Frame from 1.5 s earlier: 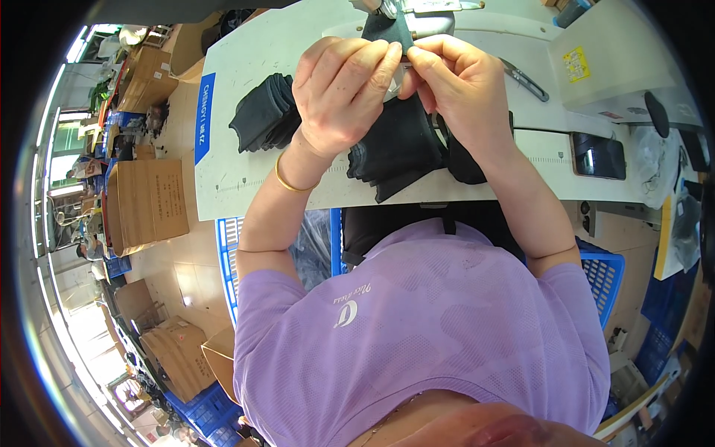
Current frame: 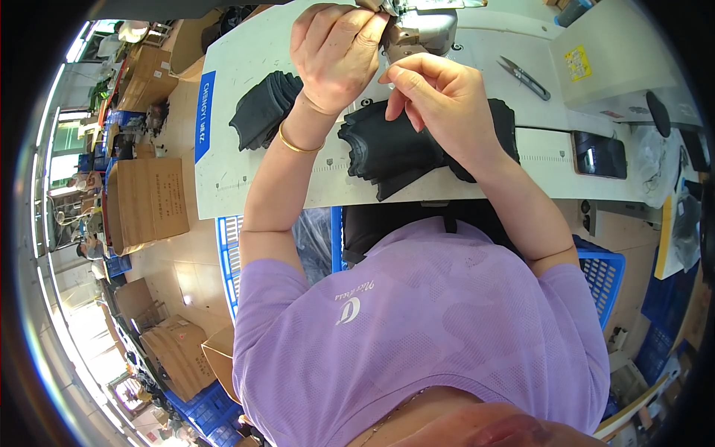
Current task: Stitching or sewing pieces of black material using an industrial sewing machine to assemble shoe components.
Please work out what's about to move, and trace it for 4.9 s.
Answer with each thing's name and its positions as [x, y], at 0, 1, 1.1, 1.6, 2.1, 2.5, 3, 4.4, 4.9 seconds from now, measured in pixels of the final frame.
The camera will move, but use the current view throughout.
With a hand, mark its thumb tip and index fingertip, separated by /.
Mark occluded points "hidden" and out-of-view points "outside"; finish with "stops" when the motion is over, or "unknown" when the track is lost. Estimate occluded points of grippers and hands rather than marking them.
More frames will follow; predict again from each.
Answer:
black fabric shoe piece: [382, 25] [306, 30] [258, 66] [258, 113] stops
black fabric shoe piece: [389, 140] [389, 140] [389, 140] [389, 140] [405, 133] [407, 133] [412, 132] [426, 139] [429, 140]
black leather shoe piece: [502, 129] [502, 129] [502, 129] [502, 129] [471, 143] [468, 142] [470, 142] hidden hidden
left hand: [377, 27]/[384, 11] [283, 42]/[288, 20] [245, 86]/[244, 61] [354, 115]/[339, 90] [408, 117]/[393, 98] [409, 113]/[401, 86] [410, 115]/[413, 101] [429, 111]/[418, 103] [435, 105]/[433, 95]
right hand: [395, 73]/[381, 84] [413, 136]/[406, 142] [444, 133]/[441, 125] [490, 131]/[510, 107] [490, 132]/[508, 105] [500, 122]/[511, 111] [509, 119]/[513, 110] [460, 112]/[454, 106] [458, 113]/[452, 107]

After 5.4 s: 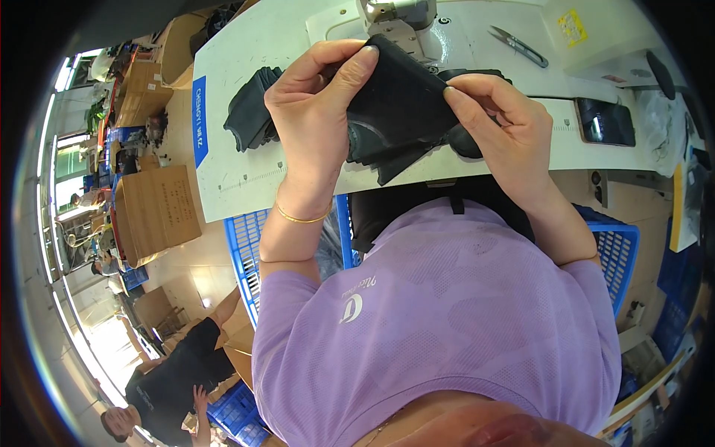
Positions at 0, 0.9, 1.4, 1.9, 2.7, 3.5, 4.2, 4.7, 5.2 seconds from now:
black fabric shoe piece: [395, 95] [369, 71] [361, 46] [360, 48] [363, 45] [349, 42] [345, 32] [341, 21] [359, 10]
left hand: [371, 55]/[364, 42] [362, 23]/[365, 15] [357, 1]/outside outside [348, 12]/[349, 4] [353, 8]/outside outside outside [374, 37]/[351, 6]
right hand: [453, 96]/[447, 88] [428, 70]/[419, 74] [417, 40]/[410, 46] [417, 43]/[410, 49] [404, 62]/[397, 71] [405, 56]/[396, 61] [398, 34]/[387, 45] [386, 20]/[371, 27] [390, 27]/[382, 23]

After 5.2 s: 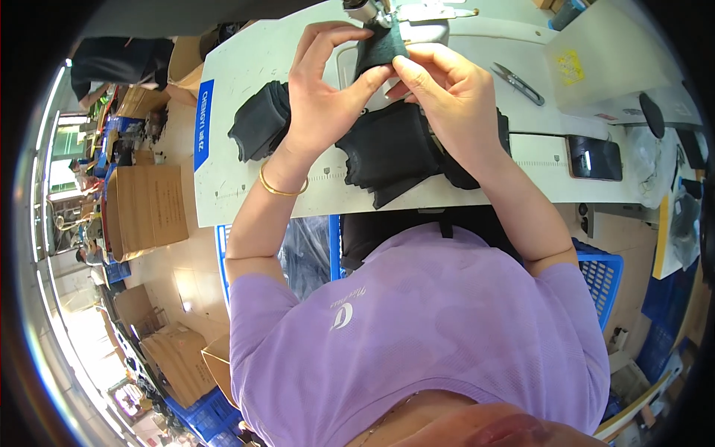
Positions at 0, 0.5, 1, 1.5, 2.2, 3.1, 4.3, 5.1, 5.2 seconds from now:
black fabric shoe piece: [378, 45] [384, 38] [382, 39] [382, 36] [379, 36] [381, 21] [376, 36] stops
left hand: [386, 70]/[368, 38] [378, 62]/[382, 52] [379, 80]/[390, 60] [380, 79]/[393, 59] [371, 71]/[385, 55] [362, 50]/[380, 31] [360, 34]/[374, 23] stops
right hand: [402, 64]/[395, 57] [406, 63]/[394, 68] [415, 63]/[395, 65] [413, 61]/[404, 72] [407, 61]/[398, 74] [400, 69]/[392, 78] [386, 90]/[382, 104] [392, 119]/[387, 127] [392, 121]/[388, 129]

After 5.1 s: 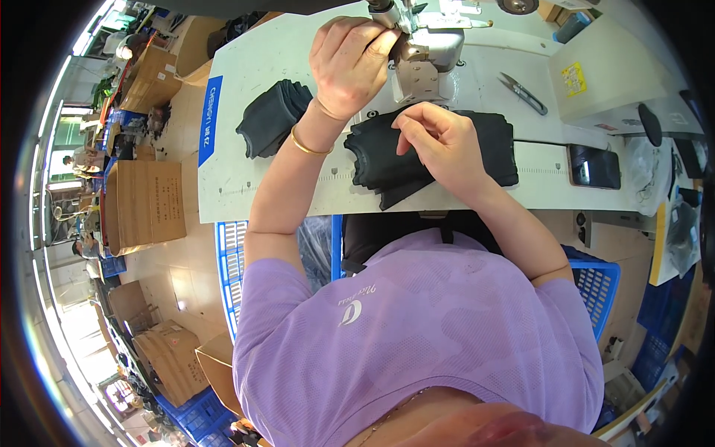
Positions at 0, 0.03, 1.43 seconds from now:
black fabric shoe piece: [393, 39] [393, 40] [268, 123]
left hand: [382, 39]/[395, 32] [383, 41]/[396, 32] [412, 127]/[401, 111]
right hand: [404, 122]/[399, 129] [404, 124]/[399, 132] [489, 139]/[501, 121]

